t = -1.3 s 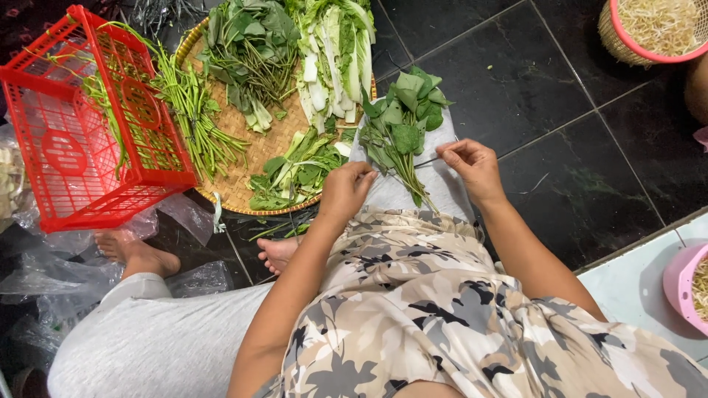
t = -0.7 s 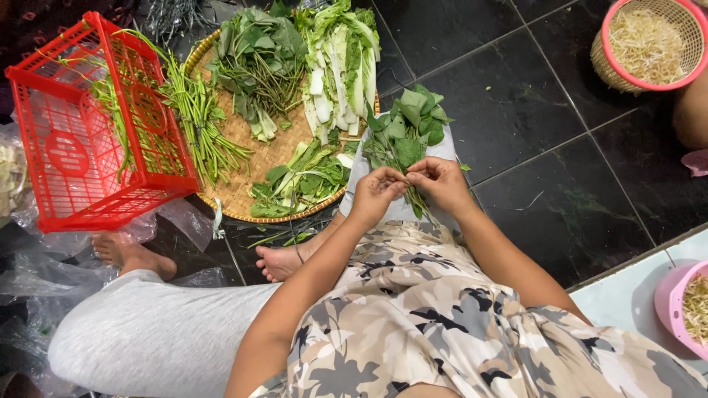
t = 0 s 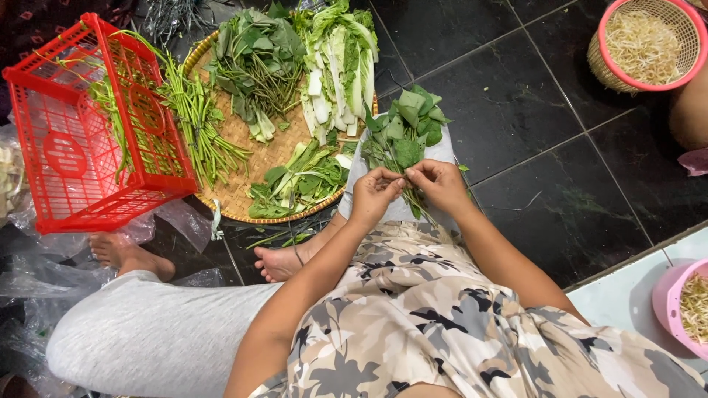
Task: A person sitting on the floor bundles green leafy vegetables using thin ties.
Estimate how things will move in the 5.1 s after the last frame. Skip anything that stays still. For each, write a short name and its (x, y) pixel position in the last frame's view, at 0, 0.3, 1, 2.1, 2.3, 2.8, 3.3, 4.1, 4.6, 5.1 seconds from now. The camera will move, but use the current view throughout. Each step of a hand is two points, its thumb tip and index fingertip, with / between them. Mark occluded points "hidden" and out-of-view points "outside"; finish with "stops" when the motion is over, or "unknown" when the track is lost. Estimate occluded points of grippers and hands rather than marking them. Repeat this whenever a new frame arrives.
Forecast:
left hand: (403, 180)/(401, 176) (398, 175)/(397, 173) (399, 177)/(399, 174) (387, 180)/(387, 178) (380, 183)/(380, 181) (395, 186)/(390, 170) (392, 192)/(391, 193) (407, 186)/(410, 180) (417, 184)/(417, 176) (406, 179)/(407, 176)
right hand: (408, 172)/(406, 175) (400, 187)/(410, 173) (412, 181)/(409, 181) (428, 161)/(432, 162) (437, 161)/(443, 161) (422, 184)/(420, 176) (416, 181)/(419, 180) (417, 173)/(419, 172) (413, 174)/(412, 169) (417, 192)/(419, 185)

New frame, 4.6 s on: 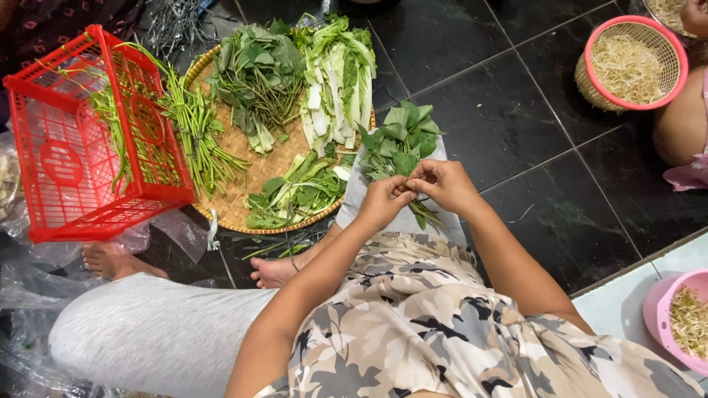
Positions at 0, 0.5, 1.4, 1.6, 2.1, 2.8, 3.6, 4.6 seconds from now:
left hand: (414, 195)/(414, 187) (403, 189)/(404, 187) (401, 189)/(404, 187) (408, 194)/(411, 191) (406, 190)/(406, 187) (404, 188)/(404, 184) (403, 190)/(402, 189) (391, 184)/(390, 185)
right hand: (411, 184)/(410, 180) (414, 202)/(416, 195) (403, 199)/(401, 197) (410, 192)/(410, 189) (412, 186)/(410, 185) (412, 188)/(411, 187) (408, 193)/(410, 192) (411, 198)/(415, 199)

